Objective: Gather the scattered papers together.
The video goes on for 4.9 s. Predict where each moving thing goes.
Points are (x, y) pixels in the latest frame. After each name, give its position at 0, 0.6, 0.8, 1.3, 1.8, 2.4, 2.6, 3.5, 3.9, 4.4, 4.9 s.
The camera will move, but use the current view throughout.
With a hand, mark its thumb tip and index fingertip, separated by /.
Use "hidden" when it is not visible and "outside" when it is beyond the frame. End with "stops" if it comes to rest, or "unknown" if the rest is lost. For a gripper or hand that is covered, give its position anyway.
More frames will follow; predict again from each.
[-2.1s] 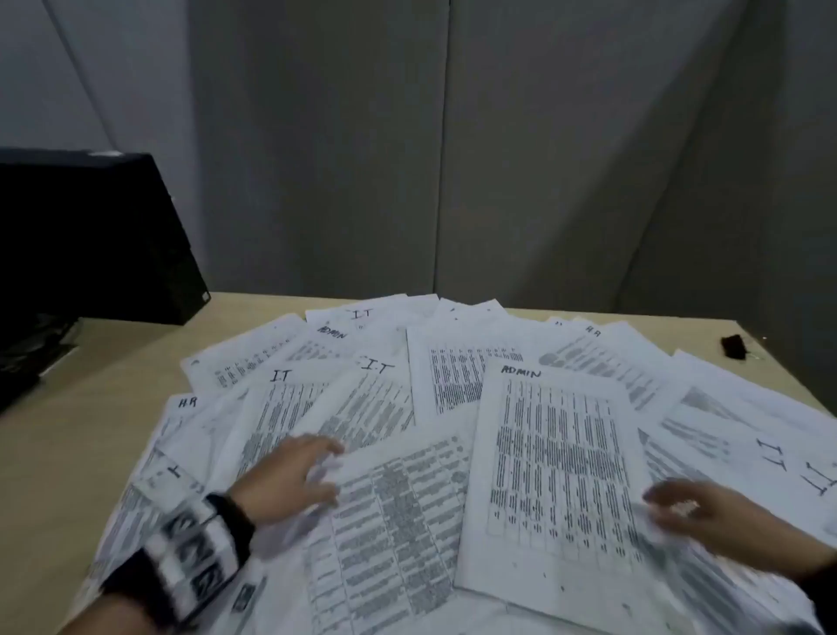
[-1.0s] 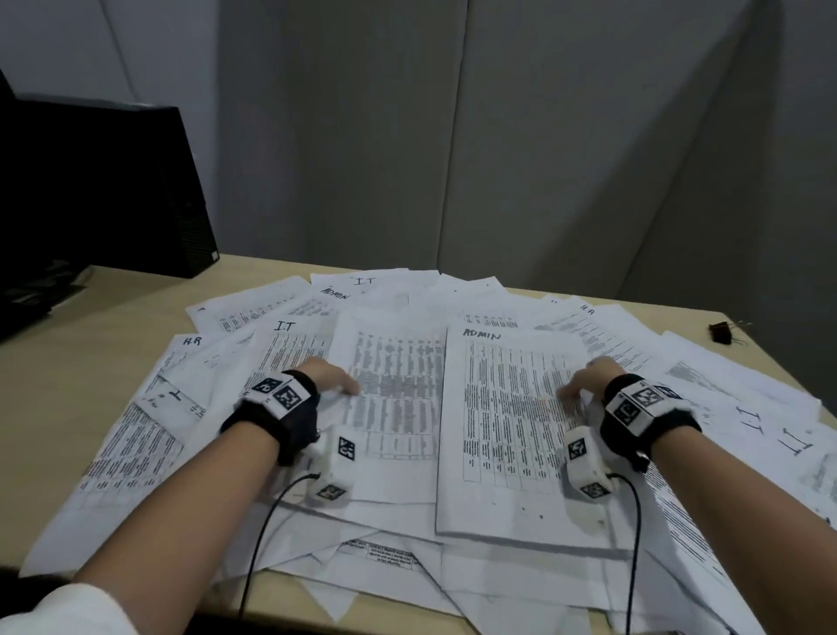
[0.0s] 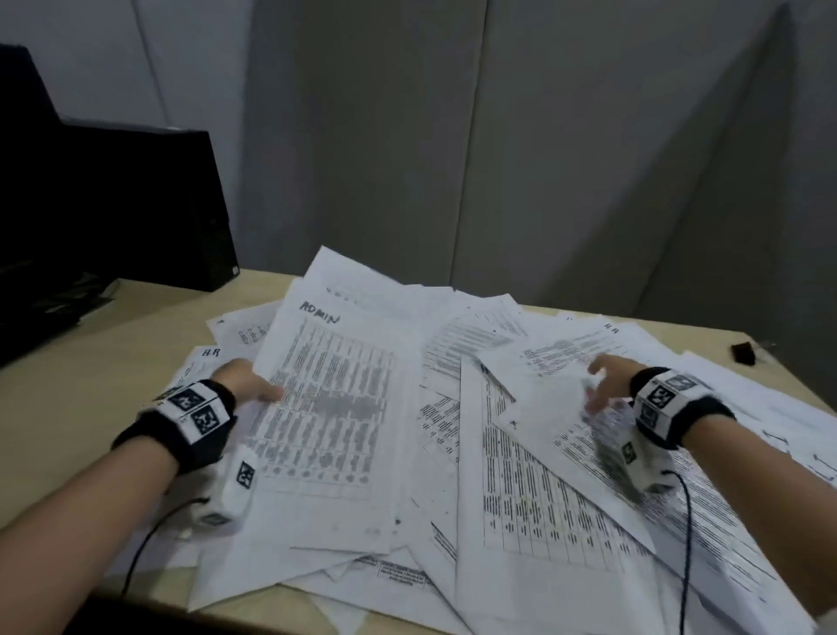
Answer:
paper stack with ADMIN top sheet: (333, 412) (345, 436) (345, 430) (337, 433) (324, 409) (364, 414) (331, 400) (328, 389) (333, 378) (389, 391) (449, 427)
bunch of printed sheets marked IT and HR: (608, 458) (593, 505) (600, 437) (535, 391) (578, 384) (538, 461) (587, 502) (541, 389) (511, 384) (499, 386) hidden
left hand: (282, 398)/(268, 390) (296, 418)/(260, 374) (288, 416)/(273, 391) (289, 422)/(299, 394) (267, 414)/(274, 389) (315, 424)/(322, 400) (280, 403)/(280, 392) (265, 383)/(267, 377) (275, 385)/(286, 380) (337, 400)/(352, 385) (405, 412)/(400, 395)
right hand: (584, 405)/(591, 376) (591, 429)/(607, 424) (643, 398)/(657, 404) (605, 400)/(607, 396) (645, 371)/(659, 360) (588, 416)/(593, 417) (614, 410)/(625, 418) (551, 357)/(564, 345) (519, 344)/(528, 345) (526, 371)/(525, 370) (505, 401)/(505, 393)

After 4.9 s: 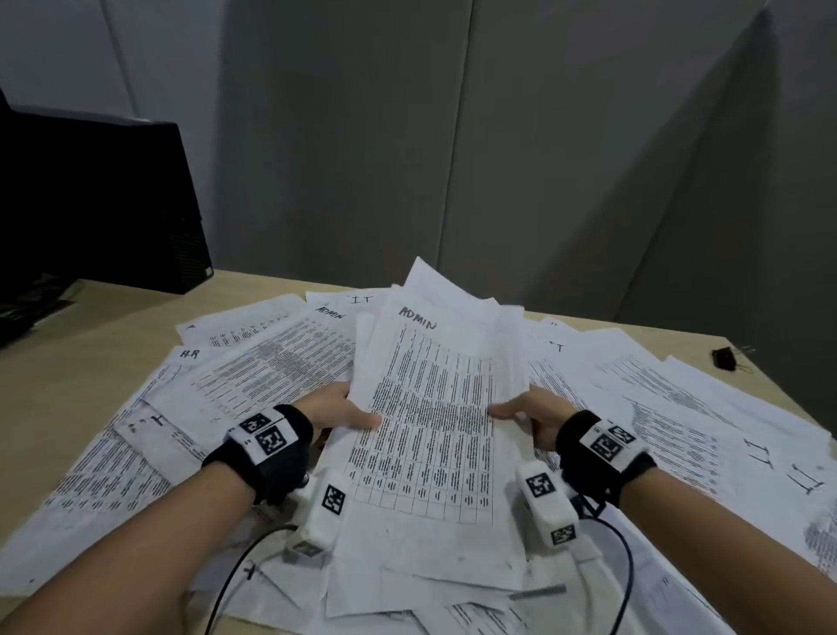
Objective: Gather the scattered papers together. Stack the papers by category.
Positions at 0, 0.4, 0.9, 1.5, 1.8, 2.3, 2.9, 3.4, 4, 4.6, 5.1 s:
paper stack with ADMIN top sheet: (432, 439) (432, 362) (446, 289) (440, 299) (428, 300) (558, 375) (550, 446) (552, 503) (530, 467) (536, 462) (479, 454)
printed sheet marked IT: hidden hidden hidden hidden hidden (412, 377) (412, 377) (412, 377) (420, 383) (396, 412) (378, 413)
left hand: (385, 426)/(380, 406) (378, 314)/(370, 300) (393, 222)/(332, 162) (358, 116)/(338, 133) (313, 123)/(286, 119) (359, 381)/(351, 369) (438, 464)/(426, 460) (371, 460)/(346, 408) (384, 339)/(378, 328) (357, 414)/(339, 344) (369, 421)/(366, 400)
right hand: (489, 412)/(489, 404) (500, 339)/(513, 312) (537, 241)/(568, 215) (484, 274)/(507, 250) (480, 287)/(498, 266) (609, 352)/(611, 356) (596, 412)/(608, 403) (630, 488)/(635, 480) (602, 459)/(602, 449) (597, 420)/(606, 388) (542, 413)/(539, 412)

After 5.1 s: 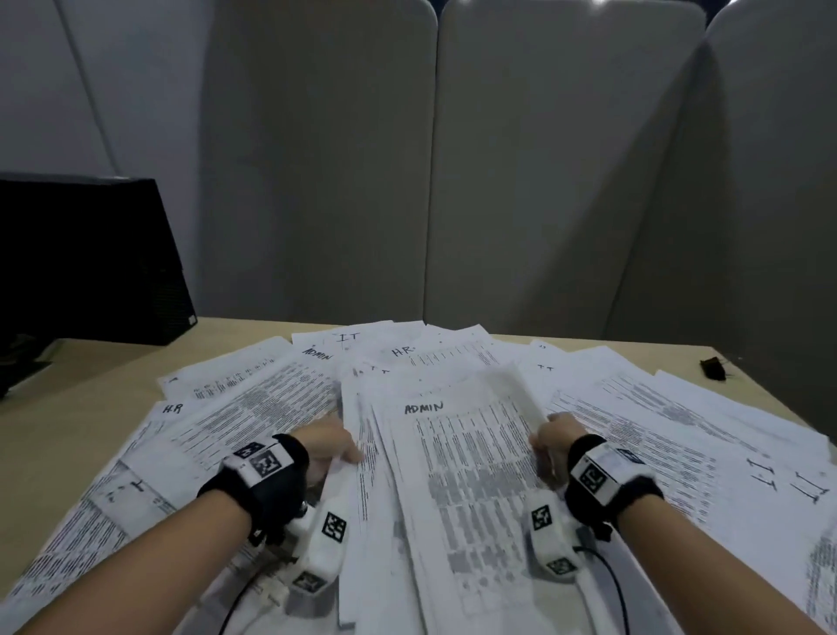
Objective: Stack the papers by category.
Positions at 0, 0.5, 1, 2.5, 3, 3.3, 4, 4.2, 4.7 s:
paper stack with ADMIN top sheet: (477, 491) (413, 488) (430, 490) (401, 514) (445, 463) (459, 481) (514, 269) (515, 261) (483, 336)
left hand: (362, 465)/(358, 442) (372, 479)/(352, 462) (375, 455)/(352, 449) (354, 464)/(346, 446) (374, 444)/(387, 437) (396, 464)/(405, 432) (430, 263)/(396, 243) (436, 252)/(377, 228) (424, 271)/(394, 234)
right hand: (538, 441)/(534, 440) (466, 426)/(466, 418) (598, 457)/(632, 423) (546, 397)/(536, 435) (535, 483)/(524, 495) (543, 433)/(526, 448) (580, 284)/(601, 254) (575, 290)/(593, 254) (612, 287)/(565, 277)

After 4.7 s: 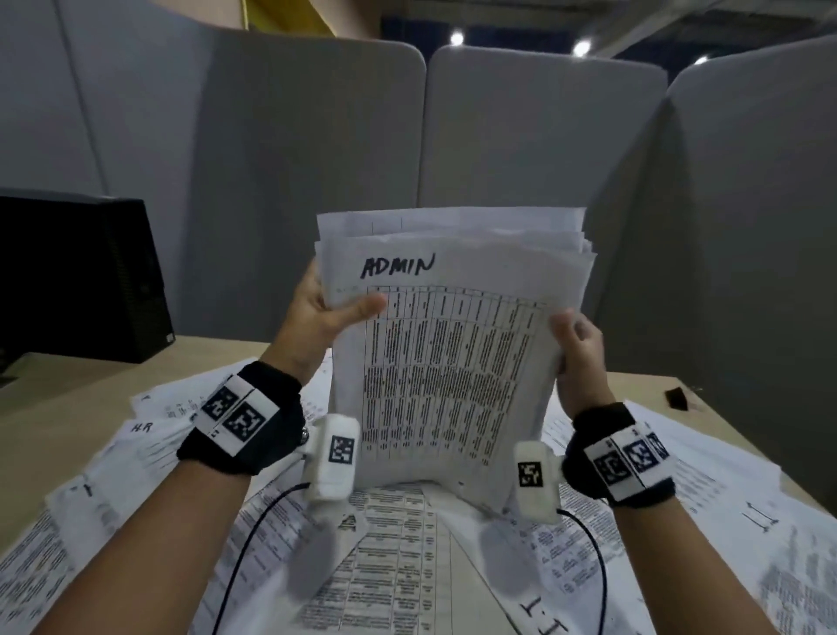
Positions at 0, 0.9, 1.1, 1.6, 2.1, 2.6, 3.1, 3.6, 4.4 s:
paper stack with ADMIN top sheet: (447, 360) (454, 344) (505, 318) (407, 505) (401, 504) (401, 487) (460, 447) (403, 467) (404, 539)
loose bunch of sheets with ADMIN top sheet: (234, 445) (234, 445) (234, 445) (195, 478) (212, 461) (179, 515) (157, 557) (168, 545) (107, 549)
left hand: (391, 298)/(369, 262) (330, 282)/(304, 262) (216, 461)/(197, 432) (207, 477)/(169, 470) (222, 466)/(156, 461) (134, 519)/(114, 524) (210, 500)/(207, 515) (164, 498)/(151, 502) (89, 521)/(56, 501)
right hand: (560, 317)/(525, 307) (489, 364)/(497, 357) (538, 339)/(546, 340) (445, 474)/(452, 471) (440, 474)/(455, 468) (444, 469)/(457, 465) (494, 456)/(499, 453) (450, 452)/(456, 458) (426, 472)/(431, 469)

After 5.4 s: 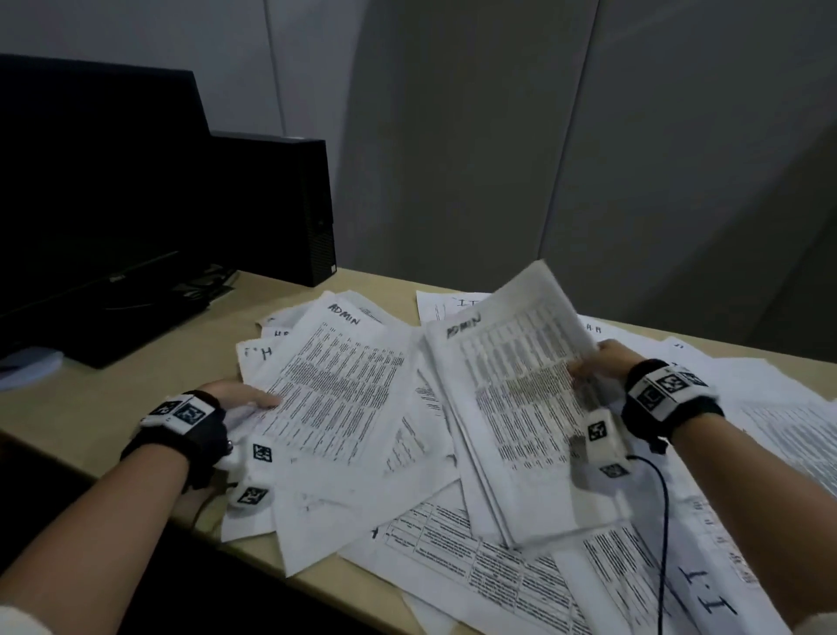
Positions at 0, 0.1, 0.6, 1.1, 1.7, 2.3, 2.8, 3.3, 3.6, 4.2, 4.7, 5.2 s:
paper stack with ADMIN top sheet: (523, 406) (525, 404) (521, 406) (533, 415) (551, 448) (543, 455) (540, 458) (535, 466) (532, 467) (496, 437) (499, 427) (542, 187)
loose bunch of sheets with ADMIN top sheet: (337, 393) (342, 392) (301, 354) (323, 213) (431, 341) (435, 382) (423, 380) (390, 368) (384, 395) hidden hidden hidden
left hand: (272, 407)/(265, 408) (289, 409)/(281, 406) (251, 381)/(243, 375) (271, 281)/(288, 289) (403, 378)/(396, 377) (411, 431)/(408, 429) (399, 409)/(393, 413) (317, 362)/(317, 367) (336, 343)/(332, 334) (439, 343)/(426, 344) (470, 378)/(435, 341) (453, 202)/(444, 185)
right hand: (570, 373)/(580, 370) (574, 379)/(584, 370) (571, 386)/(580, 383) (595, 401)/(593, 399) (566, 416)/(577, 428) (573, 400)/(569, 386) (577, 400)/(569, 389) (580, 405)/(580, 408) (578, 385)/(581, 404) (595, 366)/(559, 382) (551, 413)/(558, 413) (606, 212)/(608, 205)

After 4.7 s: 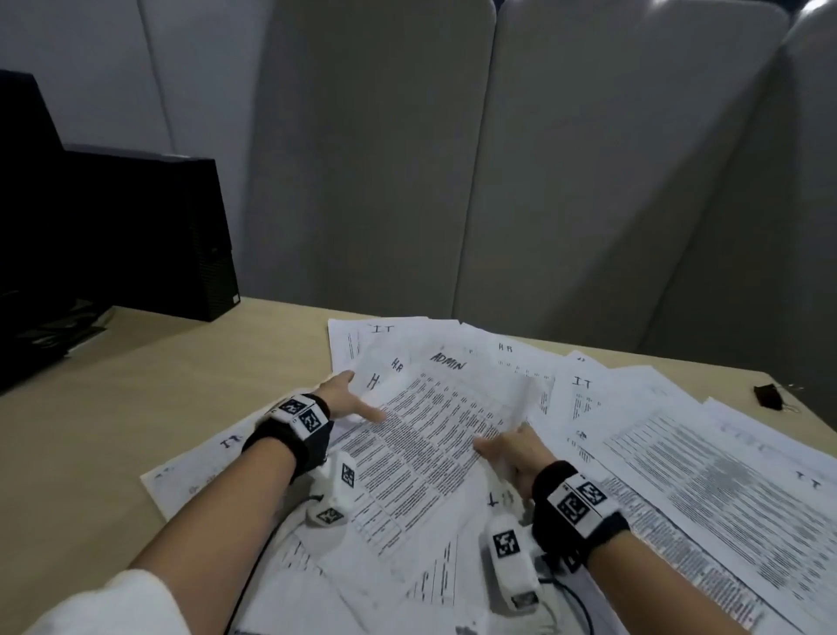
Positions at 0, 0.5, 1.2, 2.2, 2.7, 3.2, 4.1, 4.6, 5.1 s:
paper stack with ADMIN top sheet: (418, 465) (434, 219) (421, 304) (419, 327) (552, 254) (764, 538) (734, 540) (738, 521) (653, 521)
printed table sheet marked I.T: hidden hidden hidden (626, 606) (626, 606) (594, 534) (604, 552) (527, 460) (519, 435)
left hand: (386, 415)/(349, 375) (343, 234)/(333, 215) (309, 237)/(325, 270) (385, 274)/(353, 249) (437, 332)/(424, 307) (553, 491)/(524, 434) (557, 448)/(530, 424) (437, 436)/(409, 430) (448, 430)/(399, 393)
right hand: (468, 446)/(476, 444) (496, 246)/(498, 238) (476, 268)/(490, 260) (445, 347)/(462, 323) (595, 292)/(623, 291) (827, 521)/outside (796, 504)/(809, 500) (813, 513)/outside (742, 547)/(766, 529)

